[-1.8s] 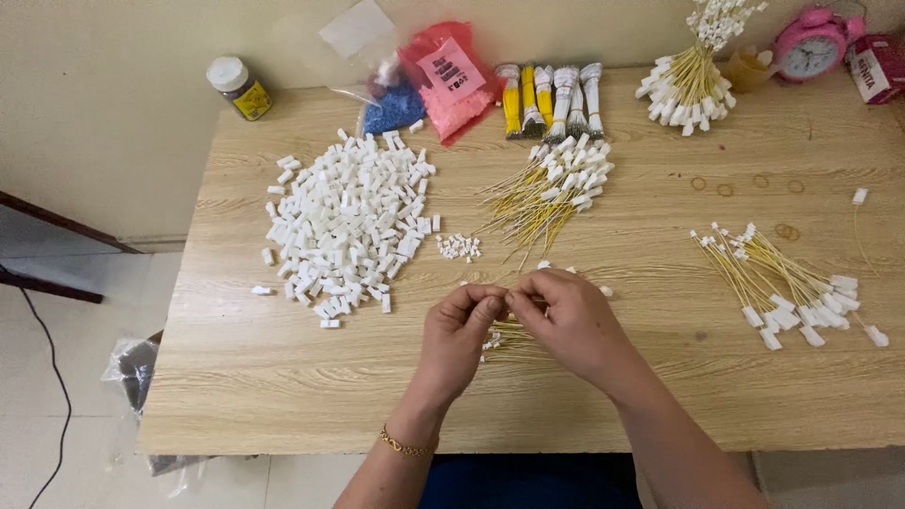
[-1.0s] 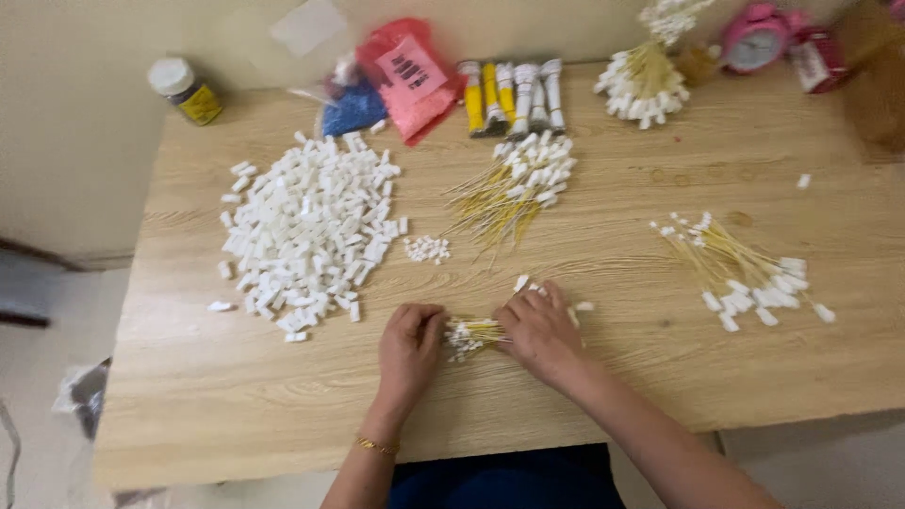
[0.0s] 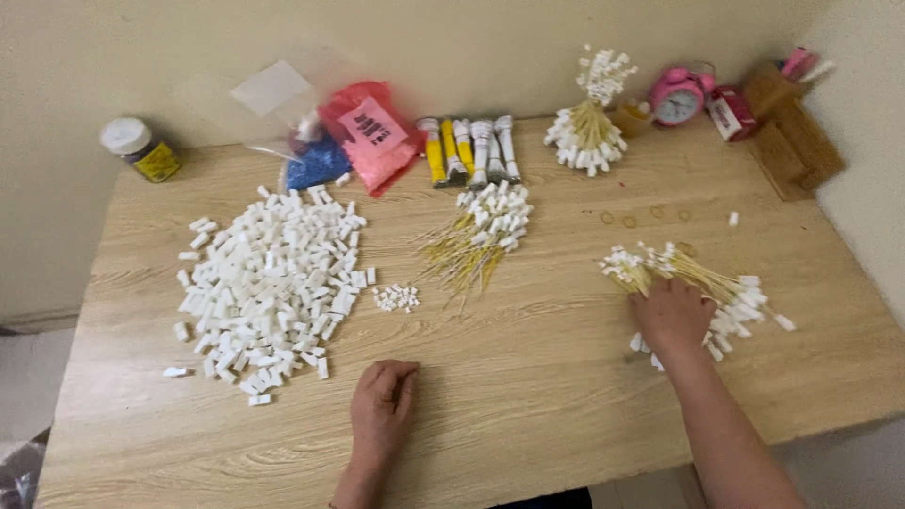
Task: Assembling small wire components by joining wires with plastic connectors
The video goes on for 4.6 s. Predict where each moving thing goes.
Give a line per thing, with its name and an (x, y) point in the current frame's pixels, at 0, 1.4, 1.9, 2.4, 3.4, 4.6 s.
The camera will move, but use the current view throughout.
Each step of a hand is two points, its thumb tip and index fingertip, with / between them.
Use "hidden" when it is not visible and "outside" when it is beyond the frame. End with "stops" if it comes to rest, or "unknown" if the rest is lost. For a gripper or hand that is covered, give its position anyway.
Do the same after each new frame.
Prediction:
bunch of yellow and white wires with connectors at one end: (478, 235) (504, 273) (514, 275) stops
yellow and white wire pair with white plug: hidden hidden hidden (507, 224) (469, 384) (445, 393)
left hand: (411, 376)/(416, 369) (412, 376)/(418, 369) (411, 374)/(417, 369) (406, 372)/(406, 359) (460, 387)/(472, 377) (434, 396)/(438, 396)
right hand: (634, 297)/(658, 287) (517, 240)/(523, 227) (515, 221)/(494, 201) (521, 217)/(519, 205) (493, 385)/(479, 368) (458, 389)/(454, 392)

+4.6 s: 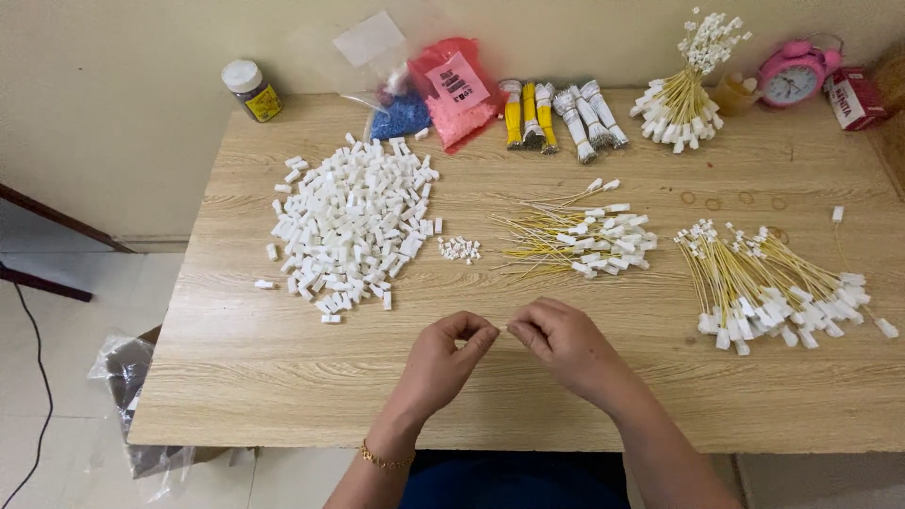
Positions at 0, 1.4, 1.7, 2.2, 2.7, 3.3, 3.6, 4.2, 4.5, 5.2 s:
yellow and white wire pair with white plug: (502, 331) (524, 304) (530, 308) (533, 311) (531, 313) (528, 317) (528, 315) (515, 305) (523, 309) (519, 314)
tiny white plastic connector: hidden (499, 290) (505, 298) (511, 303) (511, 305) (514, 310) (511, 305) (497, 298) (501, 301) (503, 302)
left hand: (492, 331)/(494, 333) (490, 289)/(504, 281) (494, 295)/(508, 292) (499, 300)/(512, 298) (496, 300)/(510, 301) (503, 305)/(511, 310) (502, 298)/(503, 307) (489, 291)/(495, 284) (495, 293)/(499, 288) (496, 295)/(499, 289)
right hand: (515, 328)/(511, 331) (529, 306)/(532, 304) (535, 308)/(536, 312) (539, 304)/(543, 314) (530, 307)/(532, 315) (528, 312)/(529, 321) (530, 325)/(525, 315) (535, 335)/(511, 314) (537, 321)/(532, 325) (517, 339)/(516, 321)

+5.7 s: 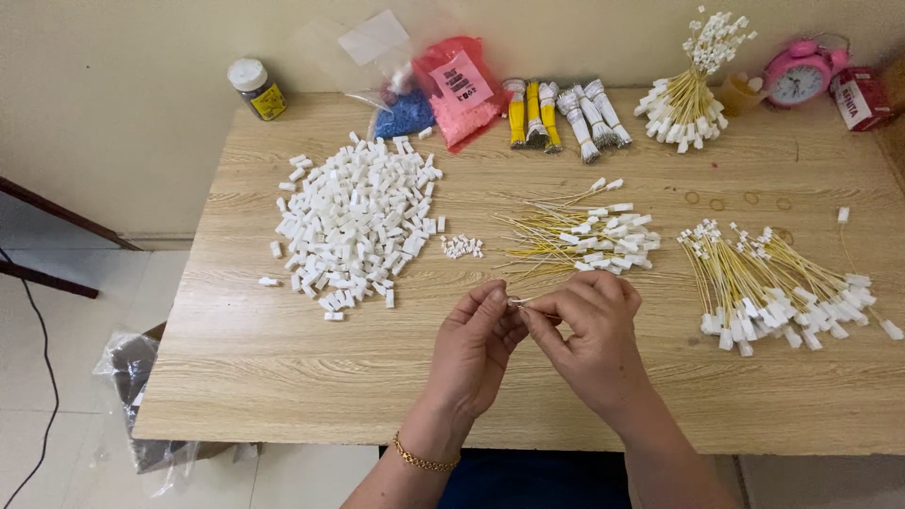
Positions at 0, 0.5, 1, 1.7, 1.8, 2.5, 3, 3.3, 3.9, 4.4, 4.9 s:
yellow and white wire pair with white plug: (523, 303) (528, 301) (530, 295) (510, 304) (512, 307) (525, 325) stops
yellow and white wire pair with white plug: hidden hidden hidden hidden hidden hidden (546, 286) (543, 283) (512, 305) (515, 286) (520, 282)
tiny white plastic connector: (509, 301) hidden hidden hidden hidden hidden hidden (482, 326) stops
left hand: (498, 297)/(501, 287) (502, 298)/(504, 290) (508, 298)/(508, 288) (494, 304)/(489, 295) (487, 303)/(486, 297) (485, 316)/(488, 306) (552, 294)/(541, 273) (491, 295)/(490, 292) (505, 308)/(508, 311) (507, 285)/(507, 286) (465, 266)/(469, 273)
right hand: (524, 309)/(524, 314) (527, 312)/(530, 317) (525, 303)/(530, 312) (510, 312)/(519, 310) (517, 310)/(519, 308) (577, 251)/(580, 239) (557, 289)/(549, 276) (604, 279)/(597, 265) (517, 304)/(515, 308) (525, 286)/(521, 295) (558, 299)/(550, 287)

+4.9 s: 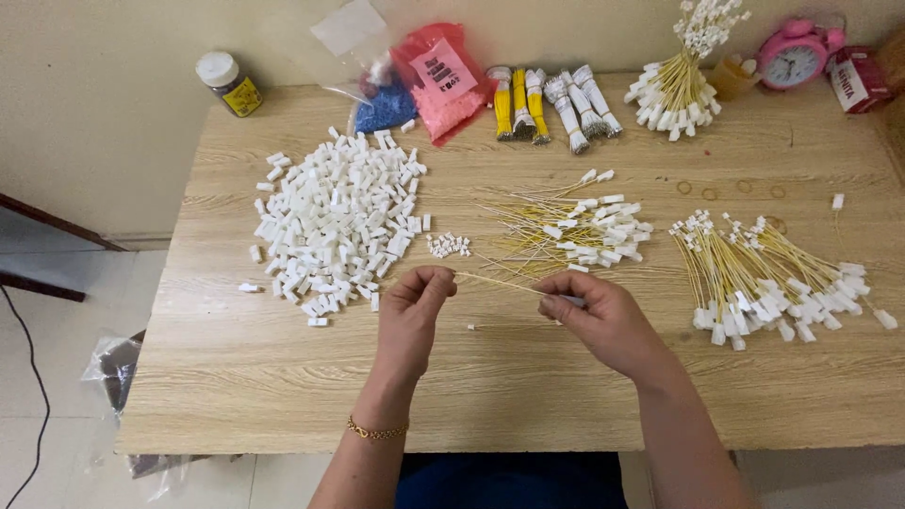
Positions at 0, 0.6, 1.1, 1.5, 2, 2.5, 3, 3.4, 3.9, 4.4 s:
yellow and white wire pair with white plug: (506, 284) (497, 292) (504, 291) (499, 303) (512, 282) (509, 278) (513, 291) (513, 300) (521, 308) (521, 311)
tiny white plastic connector: hidden hidden hidden hidden hidden hidden (472, 277) (487, 296) (495, 302) (498, 307)
left hand: (449, 270)/(453, 277) (488, 302)/(495, 288) (452, 282)/(463, 279) (492, 296)/(498, 292) (471, 261)/(467, 248) (465, 261)/(459, 264) (467, 279)/(466, 273) (479, 298)/(481, 289) (488, 302)/(489, 294) (490, 308)/(491, 300)
right hand: (546, 301)/(538, 288) (536, 301)/(526, 286) (549, 300)/(538, 287) (498, 305)/(496, 311) (515, 288)/(514, 292) (515, 280)/(514, 281) (505, 297)/(507, 292) (507, 306)/(503, 303) (510, 309)/(512, 316) (511, 313)/(516, 321)

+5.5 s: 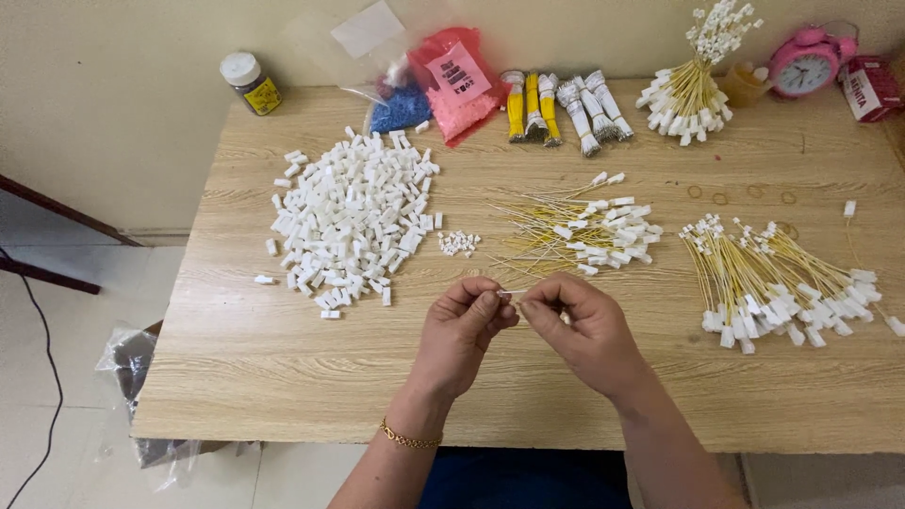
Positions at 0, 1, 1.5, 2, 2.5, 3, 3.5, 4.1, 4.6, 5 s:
yellow and white wire pair with white plug: (519, 293) (523, 302) (534, 315) (542, 324) (542, 324) (542, 324) hidden hidden hidden hidden
yellow and white wire pair with white plug: (532, 265) (532, 265) (532, 265) (530, 265) (537, 297) (533, 299) (508, 314) (534, 270) (530, 278) (520, 306)
tiny white plastic connector: (499, 293) (514, 303) hidden hidden hidden hidden hidden hidden hidden hidden
left hand: (493, 294)/(495, 289) (507, 303)/(509, 297) (485, 311)/(487, 306) (486, 313)/(485, 302) (531, 304)/(532, 280) (485, 303)/(481, 303) (498, 317)/(499, 321) (475, 263)/(465, 255) (488, 273)/(488, 272) (503, 304)/(507, 297)
right hand: (522, 307)/(521, 309) (525, 307)/(535, 319) (549, 298)/(551, 290) (560, 294)/(572, 281) (545, 311)/(550, 304) (588, 301)/(590, 290) (523, 313)/(516, 316) (536, 284)/(536, 290) (533, 290)/(534, 294) (520, 307)/(522, 305)

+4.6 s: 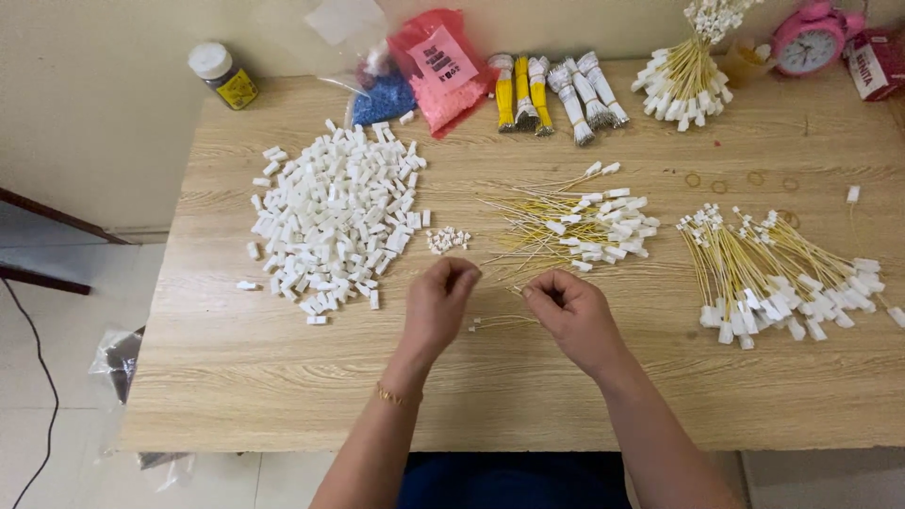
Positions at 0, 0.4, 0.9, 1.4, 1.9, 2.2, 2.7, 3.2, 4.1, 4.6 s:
yellow and white wire pair with white plug: (520, 290) (512, 312) (518, 315) (513, 330) (514, 329) (513, 331) (508, 332) (502, 322) (508, 326) (509, 326)
left hand: (479, 278)/(479, 277) (495, 313)/(498, 305) (494, 321)/(501, 313) (471, 308)/(485, 304) (478, 314)/(487, 300) (483, 314)/(490, 301) (487, 316)/(496, 311) (477, 308)/(487, 303) (484, 315)/(493, 311) (489, 314)/(497, 312)
right hand: (526, 296)/(527, 300) (512, 317)/(514, 314) (522, 319)/(523, 321) (511, 334)/(514, 335) (506, 333)/(513, 334) (505, 331)/(511, 341) (505, 329)/(510, 334) (504, 333)/(497, 328) (515, 329)/(517, 341) (520, 327)/(522, 341)

